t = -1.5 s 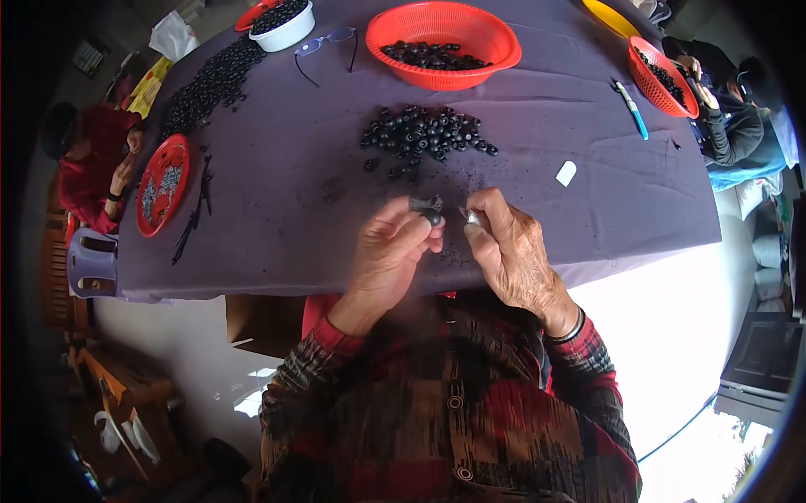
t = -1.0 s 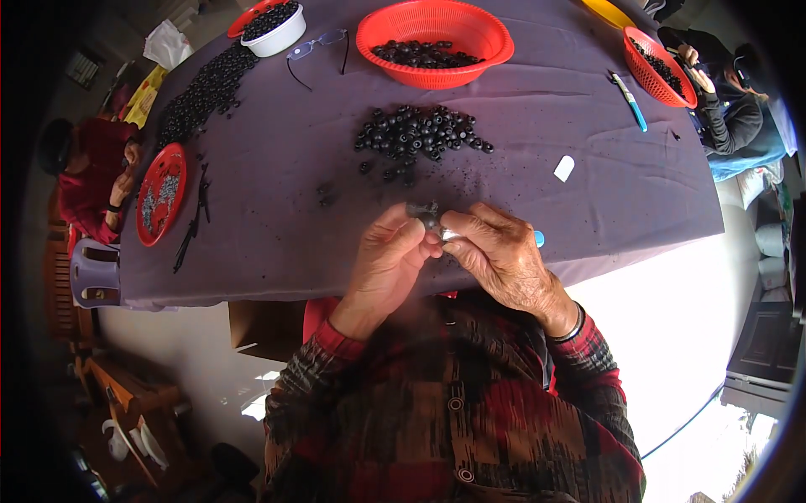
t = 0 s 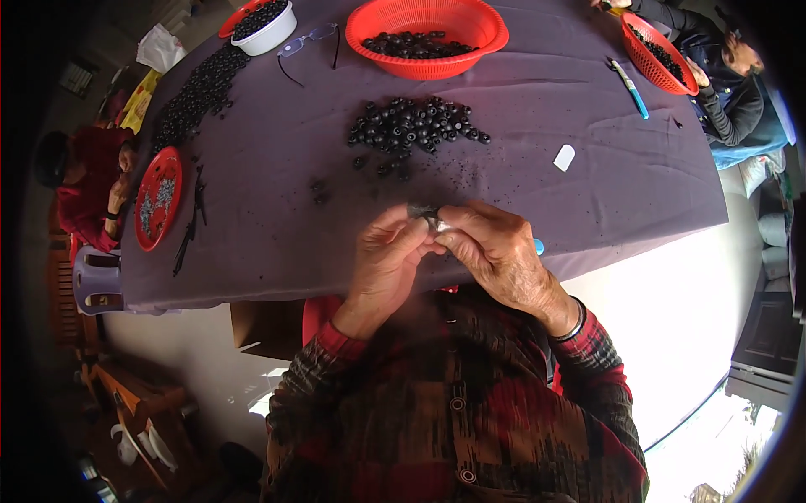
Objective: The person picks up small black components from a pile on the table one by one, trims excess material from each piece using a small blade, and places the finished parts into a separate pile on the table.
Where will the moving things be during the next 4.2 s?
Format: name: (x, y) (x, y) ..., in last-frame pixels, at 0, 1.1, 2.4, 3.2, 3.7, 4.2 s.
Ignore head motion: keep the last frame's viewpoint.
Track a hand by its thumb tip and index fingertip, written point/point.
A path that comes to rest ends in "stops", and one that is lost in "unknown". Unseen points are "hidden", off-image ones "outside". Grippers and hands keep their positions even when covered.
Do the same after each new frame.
small craft knife with blue handle and white wrap: (479, 234) (471, 253) (486, 229) (488, 232) (478, 243) (483, 251)
left hand: (419, 222)/(427, 210) (426, 223)/(429, 220) (418, 220)/(423, 226) (427, 230)/(436, 232) (427, 221)/(425, 227) (426, 231)/(419, 225)
right hand: (446, 237)/(444, 216) (451, 237)/(440, 215) (450, 242)/(451, 223) (456, 235)/(454, 220) (457, 236)/(448, 213) (453, 245)/(450, 237)

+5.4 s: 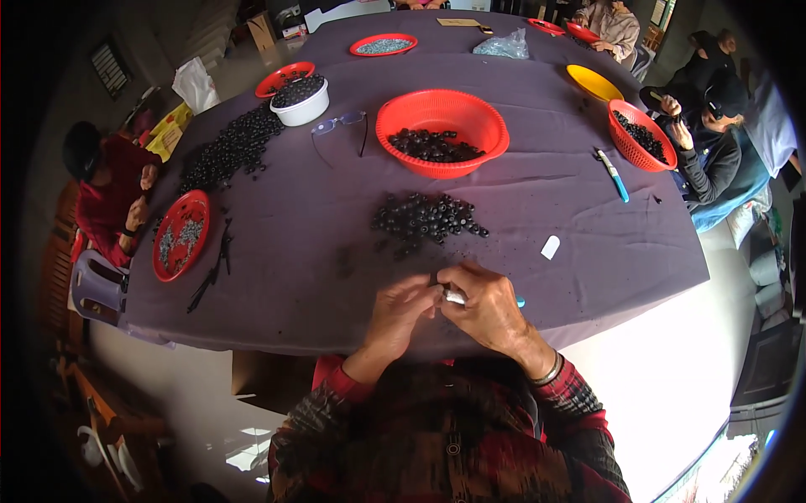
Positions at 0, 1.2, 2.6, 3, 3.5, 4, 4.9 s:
small craft knife with blue handle and white wrap: (469, 299) (479, 310) (486, 305) (481, 309) (487, 301) (473, 293) (472, 273)
small black plastic bead: (442, 290) (433, 295) (443, 300) (449, 304) (460, 319) (375, 280) hidden
left hand: (433, 293)/(437, 281) (419, 293)/(424, 288) (431, 302)/(435, 299) (435, 302)/(440, 295) (451, 316)/(461, 298) (372, 281)/(374, 269) (405, 284)/(403, 259)
right hand: (445, 297)/(445, 280) (451, 312)/(453, 297) (460, 297)/(461, 290) (452, 312)/(453, 297) (457, 309)/(456, 312) (460, 292)/(468, 289) (437, 285)/(435, 276)

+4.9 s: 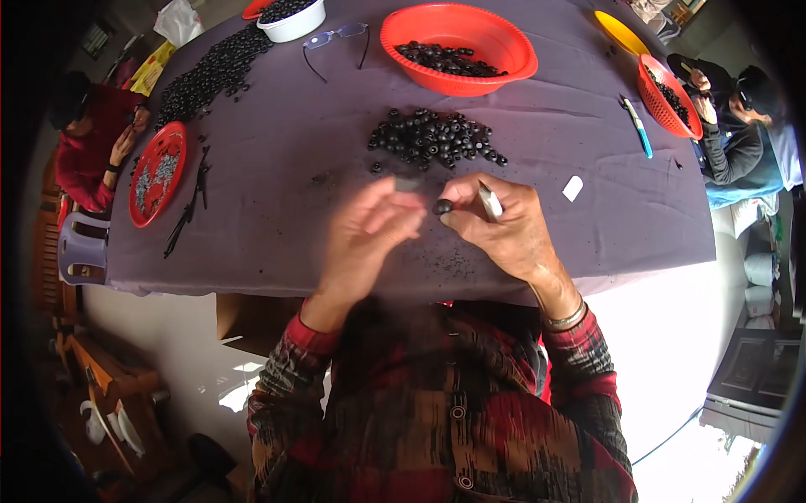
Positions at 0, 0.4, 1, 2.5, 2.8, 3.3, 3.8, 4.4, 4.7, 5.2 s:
small craft knife with blue handle and white wrap: (492, 205) (507, 239) (507, 256) (502, 262) (502, 256) (497, 260) (483, 269) (438, 186) (442, 185) (499, 247)
small black plastic bead: (443, 206) (464, 241) (463, 253) (458, 243) (465, 242) (460, 238) (447, 244) (339, 177) (295, 152) (295, 152)
small black plastic bead: (392, 177) (392, 177) (392, 177) (392, 177) (392, 177) (392, 177) (392, 177) (392, 177) (411, 174) (455, 232)
left hand: (409, 212)/(407, 181) (445, 244)/(453, 224) (445, 248)/(456, 234) (442, 242)/(450, 235) (449, 243)/(455, 238) (444, 237)/(449, 236) (432, 233)/(432, 234) (311, 175)/(305, 171) (326, 181)/(313, 163) (446, 231)/(456, 217)
right hand: (449, 215)/(448, 204) (460, 254)/(466, 237) (465, 254)/(462, 248) (474, 260)/(472, 256) (472, 253)/(474, 253) (472, 252)/(473, 229) (465, 255)/(456, 242) (402, 187)/(412, 175) (416, 191)/(425, 175) (465, 246)/(468, 222)

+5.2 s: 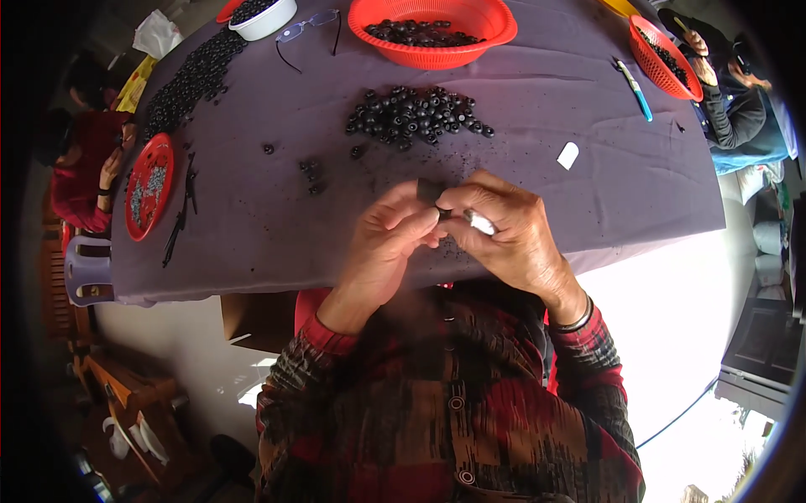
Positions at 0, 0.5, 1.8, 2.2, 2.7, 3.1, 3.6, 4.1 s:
small craft knife with blue handle and white wrap: (484, 225) (490, 248) (477, 234) (483, 244) (484, 244) (492, 241) (483, 254) (474, 251)
small black plastic bead: (442, 213) (439, 233) (425, 221) (432, 228) (434, 230) (443, 230) (444, 233) (435, 228)
left hand: (427, 213)/(436, 197) (429, 234)/(434, 212) (414, 219)/(424, 204) (419, 227)/(424, 214) (421, 232)/(428, 218) (433, 232)/(440, 223) (435, 228)/(438, 215) (426, 222)/(432, 205)
right hand: (448, 227)/(446, 202) (454, 240)/(451, 221) (465, 240)/(469, 217) (455, 247)/(454, 236) (455, 245)/(452, 237) (457, 233)/(458, 229) (460, 246)/(452, 220) (461, 241)/(448, 225)

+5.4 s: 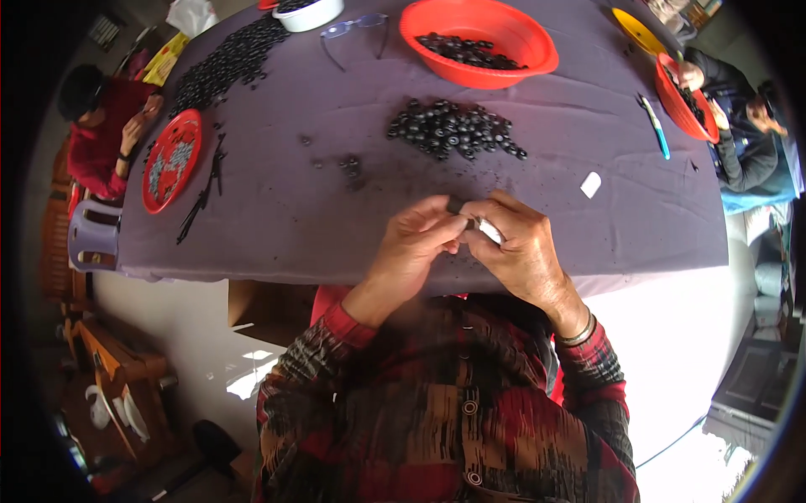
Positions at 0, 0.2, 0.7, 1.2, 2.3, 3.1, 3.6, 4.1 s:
small craft knife with blue handle and white wrap: (492, 233) (507, 242) (504, 275) (515, 260) (516, 261) (515, 261) (519, 261) (525, 251)
small black plastic bead: (469, 224) (474, 233) (476, 244) (470, 235) (476, 242) stops
left hand: (455, 221)/(460, 206) (459, 232)/(468, 217) (460, 243)/(462, 227) (449, 233)/(457, 225) (456, 241)/(466, 233) (456, 244)/(465, 236) stops
right hand: (472, 231)/(469, 213) (482, 240)/(481, 218) (487, 263)/(485, 239) (493, 256)/(494, 244) (483, 265)/(485, 250) (484, 265)/(485, 251) (484, 260)/(483, 246) (502, 251)/(506, 229)

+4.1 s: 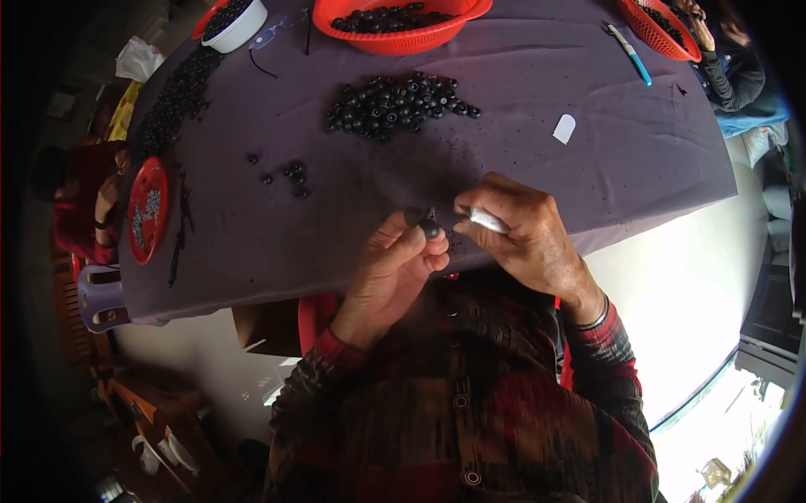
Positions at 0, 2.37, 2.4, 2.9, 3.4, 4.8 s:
small craft knife with blue handle and white wrap: (491, 223) (477, 233) (478, 232) (483, 224) (482, 226) (490, 253)
small black plastic bead: (429, 230) (275, 190) stops
small black plastic bead: hidden (425, 237) (426, 237) (430, 243) (439, 252) (436, 246)
left hand: (417, 229)/(422, 225) (412, 239)/(423, 217) (414, 238)/(423, 214) (427, 248)/(426, 208) (432, 251)/(425, 201) (425, 252)/(431, 228)
right hand: (465, 227)/(463, 202) (433, 249)/(426, 224) (434, 249)/(427, 224) (439, 251)/(438, 244) (438, 232)/(439, 234) (459, 266)/(451, 255)

